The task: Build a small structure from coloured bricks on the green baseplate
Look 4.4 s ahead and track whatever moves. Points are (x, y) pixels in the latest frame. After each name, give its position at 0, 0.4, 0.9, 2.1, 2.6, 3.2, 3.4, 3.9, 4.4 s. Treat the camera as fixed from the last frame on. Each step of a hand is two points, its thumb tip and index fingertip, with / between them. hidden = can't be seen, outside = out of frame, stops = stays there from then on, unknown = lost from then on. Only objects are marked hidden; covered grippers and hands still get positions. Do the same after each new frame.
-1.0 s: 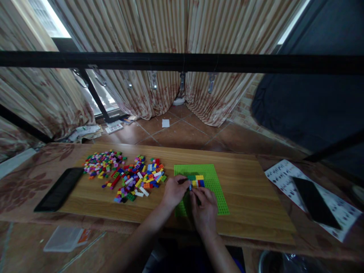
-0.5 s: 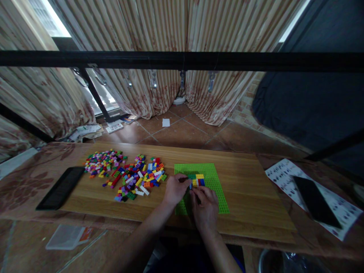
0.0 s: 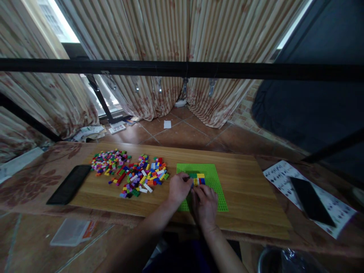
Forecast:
white brick: hidden hidden hidden hidden hidden (157, 178) (160, 181) (180, 196) (201, 180)
left hand: (191, 180)/(191, 179) (185, 183)/(189, 180) (189, 197)/(189, 179) (148, 203)/(153, 196) (149, 202)/(153, 196) (148, 202)/(153, 196) (148, 202)/(153, 195) (149, 201)/(152, 195) (168, 191)/(172, 186)
right hand: (193, 191)/(192, 189) (214, 196)/(213, 189) (209, 201)/(210, 193) (161, 179)/(162, 169) (161, 182)/(159, 175) (161, 180)/(159, 180) (163, 183)/(161, 181) (184, 198)/(182, 195) (205, 182)/(203, 180)

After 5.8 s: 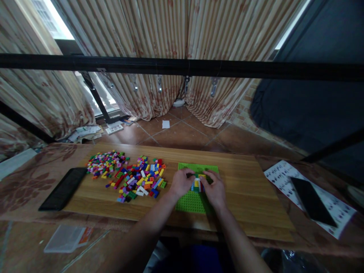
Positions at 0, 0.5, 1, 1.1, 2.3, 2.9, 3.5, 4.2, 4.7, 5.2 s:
lime green brick: (161, 186) (161, 186) (161, 186) (161, 186) (199, 182) (196, 183) (196, 183) (200, 182) (196, 182) (196, 182)
left hand: (193, 177)/(197, 175) (192, 174)/(195, 172) (161, 204)/(164, 202) (154, 206)/(159, 204) stops
right hand: (202, 176)/(203, 172) (204, 177)/(203, 173) (198, 198)/(194, 192) (182, 206)/(177, 201) (199, 184)/(203, 180) (199, 186)/(200, 180) (198, 184)/(198, 180) (205, 188)/(203, 182) (198, 186)/(195, 181) (196, 185)/(194, 182)

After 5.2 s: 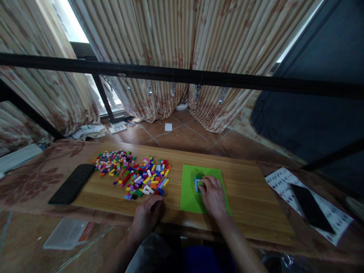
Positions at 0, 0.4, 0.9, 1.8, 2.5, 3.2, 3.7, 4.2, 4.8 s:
lime green brick: (201, 184) (217, 185) (207, 184) (206, 182) (207, 185) stops
yellow brick: (165, 183) (165, 183) (165, 183) (165, 183) (165, 183) (165, 183) (165, 183) (167, 186) (173, 192)
left hand: (160, 203)/(164, 201) (160, 203)/(164, 200) (160, 202)/(164, 201) (161, 203)/(164, 201) (160, 204)/(164, 203) (158, 208)/(164, 207) (156, 216)/(162, 214) (157, 215)/(162, 214) (159, 212)/(164, 211)
right hand: (200, 186)/(199, 183) (217, 185)/(215, 182) (209, 184)/(208, 181) (206, 179)/(207, 178) unknown

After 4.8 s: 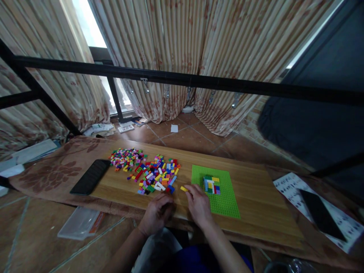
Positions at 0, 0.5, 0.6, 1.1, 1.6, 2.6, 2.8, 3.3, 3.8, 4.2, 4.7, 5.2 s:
yellow brick: (184, 189) (210, 182) stops
left hand: (172, 206)/(176, 205) (173, 205)/(176, 204) (173, 205)/(176, 204) (173, 205)/(177, 204) (172, 204)/(176, 202) (172, 204)/(176, 203) (178, 202)/(181, 200) (208, 179)/(208, 177) (208, 179)/(207, 177) (209, 180)/(207, 177) stops
right hand: (189, 191)/(184, 188) (215, 183)/(210, 184) (213, 183)/(209, 184) (214, 183)/(210, 183) (214, 184)/(210, 182) (214, 183)/(211, 184) (214, 183)/(211, 185) (215, 182)/(212, 184) (215, 183)/(212, 185) (215, 183)/(212, 184) (217, 184)/(214, 182) (216, 183)/(214, 185)

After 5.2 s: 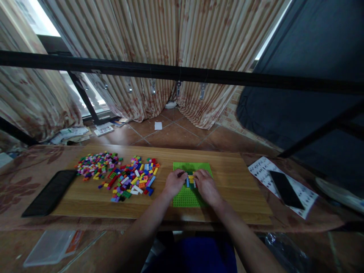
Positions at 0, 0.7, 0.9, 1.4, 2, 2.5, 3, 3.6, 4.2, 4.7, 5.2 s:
left hand: (186, 174)/(188, 176) (188, 176)/(187, 175) (189, 176)/(187, 175) (188, 177)/(186, 174) (182, 180)/(184, 178) (172, 199)/(174, 194) (145, 211)/(150, 207) (129, 211)/(134, 207) (128, 212)/(134, 209) (120, 210)/(124, 205) (117, 208)/(120, 202)
right hand: (195, 178)/(192, 180) (194, 177)/(192, 181) (195, 177)/(193, 180) (195, 175)/(196, 174) (203, 184)/(200, 180) (203, 196)/(204, 187) (200, 198)/(201, 188) (145, 201)/(141, 195) (142, 189)/(139, 189) (138, 192)/(135, 189) (129, 199)/(127, 198)

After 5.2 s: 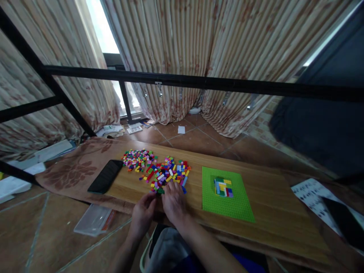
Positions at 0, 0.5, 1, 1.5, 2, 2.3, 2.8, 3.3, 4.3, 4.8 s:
dark green brick: (160, 191) (224, 198) (222, 187) stops
left hand: (156, 200)/(156, 195) (169, 201)/(168, 197) (212, 188)/(215, 187) (216, 187)/(220, 186) (218, 185)/(218, 187) (217, 186)/(218, 187) (217, 185)/(219, 190) (201, 205)/(204, 202) (173, 184)/(175, 177) (171, 168)/(171, 165)
right hand: (165, 194)/(163, 193) (226, 203)/(225, 197) (223, 191)/(223, 189) (226, 192)/(222, 187) (225, 192)/(220, 188) (224, 193)/(219, 188) (240, 203)/(235, 195) (251, 218)/(248, 211) (255, 215)/(252, 205) (254, 213)/(252, 207)

